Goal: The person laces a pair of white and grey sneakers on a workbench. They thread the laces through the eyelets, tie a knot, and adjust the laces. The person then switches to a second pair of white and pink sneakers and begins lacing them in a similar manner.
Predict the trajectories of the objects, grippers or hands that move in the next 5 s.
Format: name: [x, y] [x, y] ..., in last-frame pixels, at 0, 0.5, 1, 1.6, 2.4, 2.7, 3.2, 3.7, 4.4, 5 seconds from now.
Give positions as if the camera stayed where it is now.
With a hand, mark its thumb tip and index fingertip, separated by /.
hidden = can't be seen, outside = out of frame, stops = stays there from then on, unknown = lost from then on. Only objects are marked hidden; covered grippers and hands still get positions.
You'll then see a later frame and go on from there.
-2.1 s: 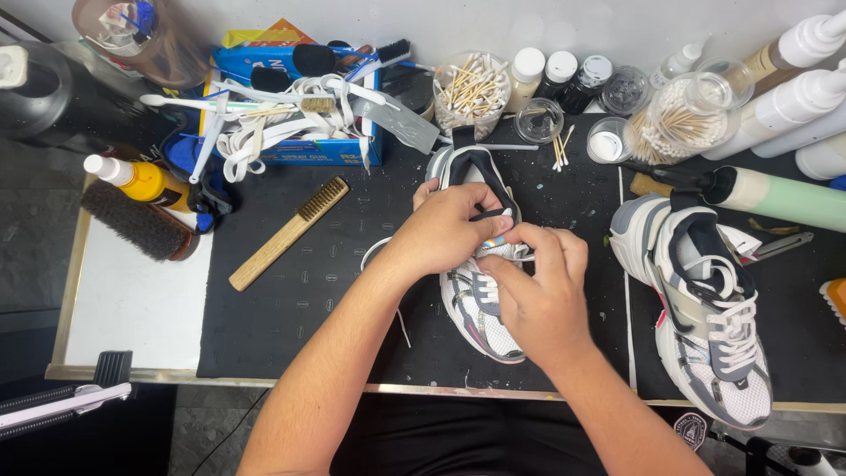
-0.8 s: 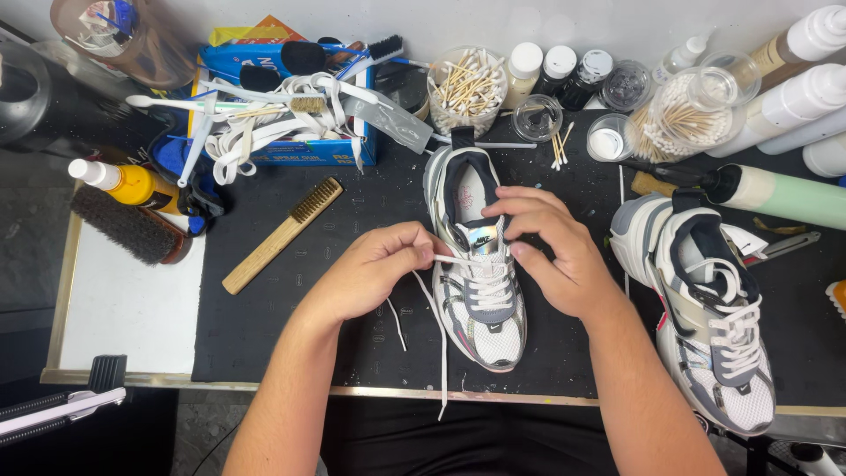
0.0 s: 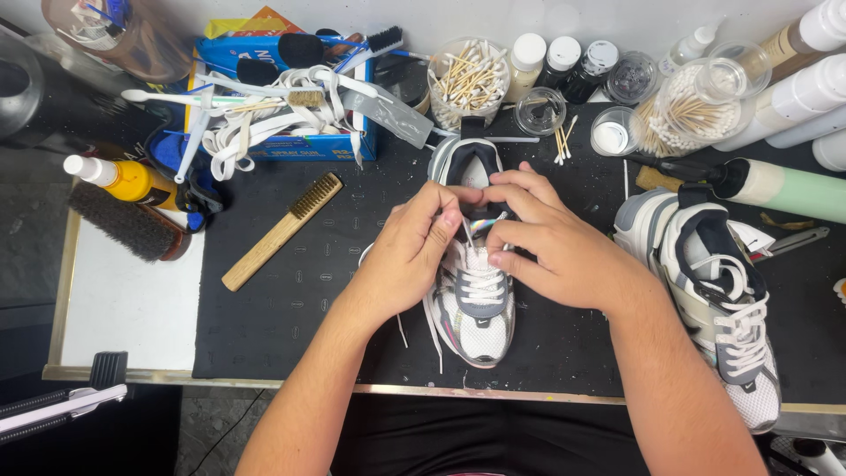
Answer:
white and grey sneaker: [472, 251] [464, 247] [467, 245] [469, 244] [463, 244] [465, 244] [456, 241] [467, 228] stops
white shoelace: [469, 262] [440, 247] [436, 237] [477, 270] [468, 278] [470, 270] [427, 237] [436, 226] [439, 226] [452, 237]
left hand: [457, 211]/[461, 213] [485, 290]/[479, 272] [488, 276]/[481, 272] [476, 267]/[476, 254] [473, 264]/[468, 248] [461, 261]/[454, 251] [462, 267]/[455, 269] [452, 266]/[449, 255] [462, 270]/[457, 261] [463, 270]/[461, 266]
right hand: [491, 266]/[497, 255] [494, 266]/[491, 258] [496, 268]/[486, 258] [494, 268]/[489, 231] [489, 261]/[487, 205] [482, 263]/[479, 235] [482, 264]/[463, 251] [476, 256]/[459, 248] [480, 266]/[478, 255] [479, 272]/[476, 258]

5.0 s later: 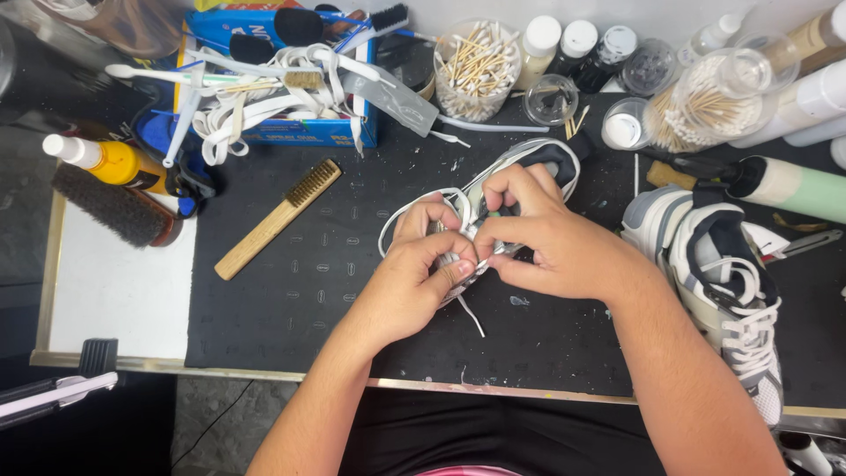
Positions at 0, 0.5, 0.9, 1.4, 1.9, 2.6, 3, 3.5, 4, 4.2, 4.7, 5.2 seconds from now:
white and grey sneaker: [478, 225] [482, 228] [482, 226] [482, 227] [480, 224] [487, 233] [510, 234] [504, 249] [489, 244] [511, 247] [509, 241] [510, 235]
white shoelace: [465, 235] [469, 236] [468, 242] [473, 227] [468, 242] [465, 265] [500, 256] [496, 265] [486, 272] [508, 274] [436, 228] [431, 224]
left hand: [475, 270]/[473, 266] [481, 272]/[479, 256] [473, 277]/[475, 263] [479, 264]/[476, 264] [477, 284]/[476, 267] [462, 229]/[467, 192] [492, 268]/[474, 239] [485, 290]/[475, 280] [482, 274]/[481, 266] [486, 289]/[486, 277] [306, 169]/[315, 167] [270, 159]/[264, 126]
right hand: [492, 273]/[489, 258] [500, 268]/[499, 258] [500, 274]/[493, 258] [490, 267]/[501, 259] [492, 269]/[503, 261] [550, 235]/[580, 205] [553, 215]/[540, 182] [533, 236]/[514, 210] [512, 256]/[498, 229] [537, 243]/[516, 226] [487, 274]/[484, 258] [491, 294]/[493, 292]

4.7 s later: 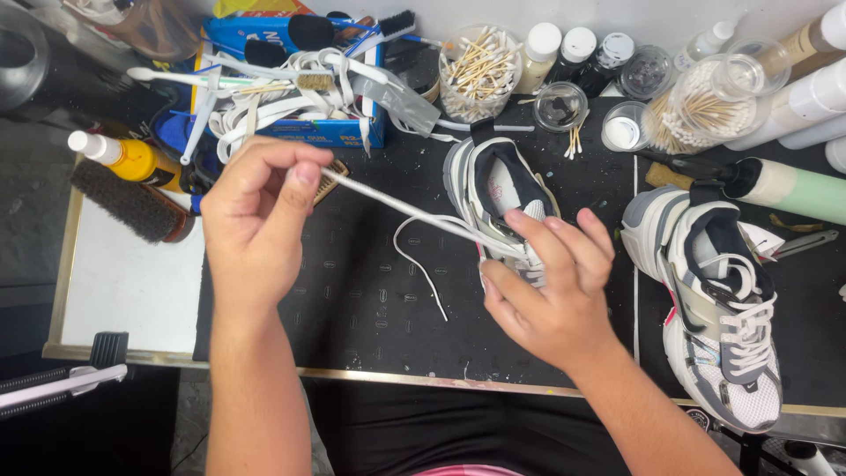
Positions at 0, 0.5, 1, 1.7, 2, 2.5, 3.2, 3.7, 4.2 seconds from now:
white shoelace: [443, 225] [436, 222] [441, 232] [516, 266] [514, 265] [510, 264] [506, 260] [505, 255] [499, 256]
left hand: [315, 166]/[324, 165] [278, 158]/[272, 126] [263, 154]/[275, 128] [502, 260]/[500, 247] [503, 260]/[497, 253] [496, 254]/[489, 254] [500, 247]/[493, 239] [504, 234]/[488, 232] [512, 251]/[477, 195]
right hand: [491, 271]/[489, 255] [495, 291]/[497, 289] [500, 299]/[518, 303] [523, 243]/[509, 228] [515, 239]/[509, 226] [509, 236]/[502, 224] [508, 239]/[498, 222] [512, 226]/[501, 207] [511, 229]/[502, 221]

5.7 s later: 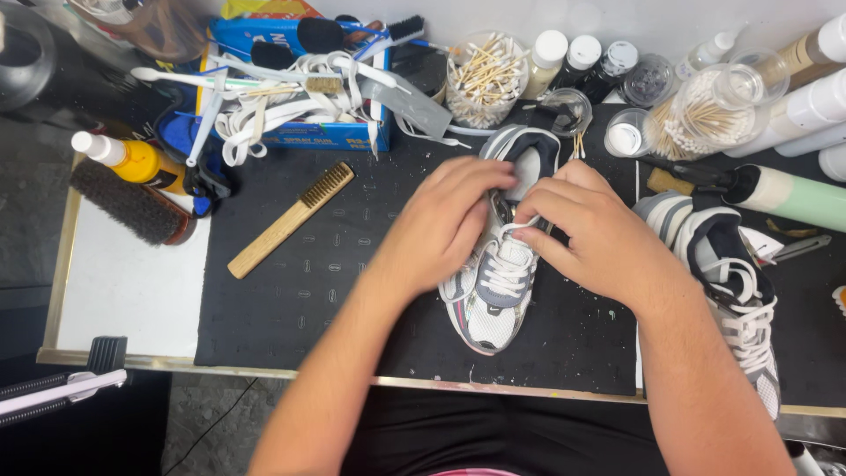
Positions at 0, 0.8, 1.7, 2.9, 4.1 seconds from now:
left hand: [485, 214]/[507, 184] [529, 202]/[524, 207] [523, 220]/[523, 204] [516, 196]/[511, 205] [360, 207]/[333, 186]
right hand: [520, 243]/[525, 226] [519, 209]/[545, 205] [543, 210]/[573, 197] [537, 266]/[543, 260] [533, 257]/[550, 203]

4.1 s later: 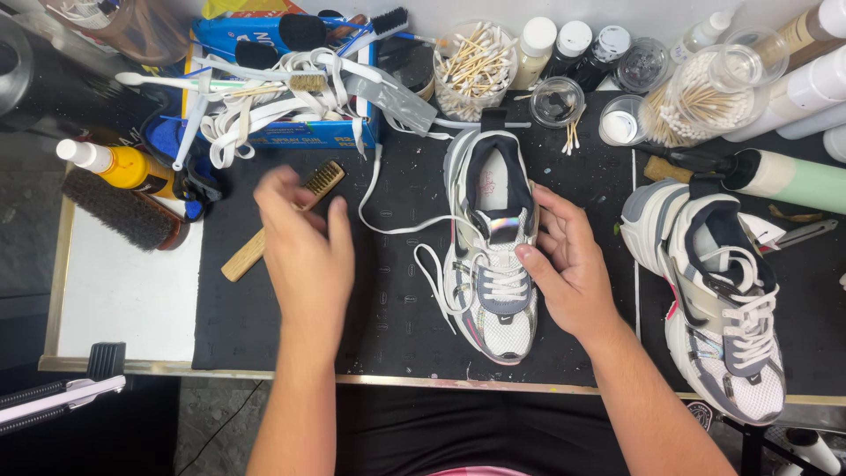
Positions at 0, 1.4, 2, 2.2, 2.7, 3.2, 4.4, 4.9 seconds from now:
white shoelace: [481, 259] [478, 262] [481, 265] [481, 263] [485, 267] [487, 263] [493, 269] [529, 250]
left hand: [340, 205]/[311, 185] [475, 271]/[467, 270] [477, 265]/[468, 263] [480, 263]/[469, 265] [475, 268]/[475, 255] [470, 263]/[473, 256] [485, 280]/[516, 190] [505, 231]/[517, 195]
right hand: [521, 248]/[536, 192] [516, 262]/[534, 225] [511, 266]/[528, 231] [511, 267]/[527, 232] [507, 248]/[498, 206] [486, 230]/[489, 223] [503, 269]/[505, 248] [702, 194]/[690, 192]

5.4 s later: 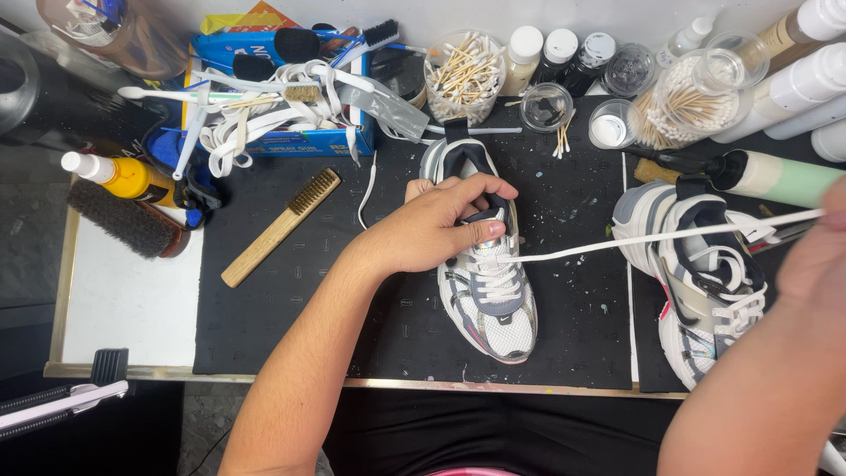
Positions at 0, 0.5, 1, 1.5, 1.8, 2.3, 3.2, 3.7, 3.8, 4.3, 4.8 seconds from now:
white and grey sneaker: [480, 249] [481, 249] [479, 249] [481, 251] [478, 250] [473, 249] [488, 255] [490, 256] [489, 256] [475, 268] [476, 268]
white shoelace: [555, 255] [506, 270] [496, 275] [500, 274] [498, 273] [490, 271] [504, 270] [512, 275] [511, 276] [503, 286] [499, 290]
left hand: [502, 233]/[513, 203] [475, 261]/[516, 195] [476, 272]/[473, 253] [485, 272]/[483, 259] [482, 267]/[476, 254] [472, 280]/[465, 258] [474, 269]/[472, 254] [496, 279]/[497, 216] [495, 276]/[498, 215] [490, 295]/[506, 278] [502, 269]/[511, 252]
right hand: [820, 191]/[833, 182] [517, 272]/[523, 249] [515, 279]/[513, 264] [513, 272]/[521, 261] [510, 270]/[517, 256] [502, 263]/[515, 251] [531, 252]/[535, 258] [540, 250]/[547, 247] [540, 252]/[544, 247] [522, 273]/[516, 261] [512, 280]/[518, 270]

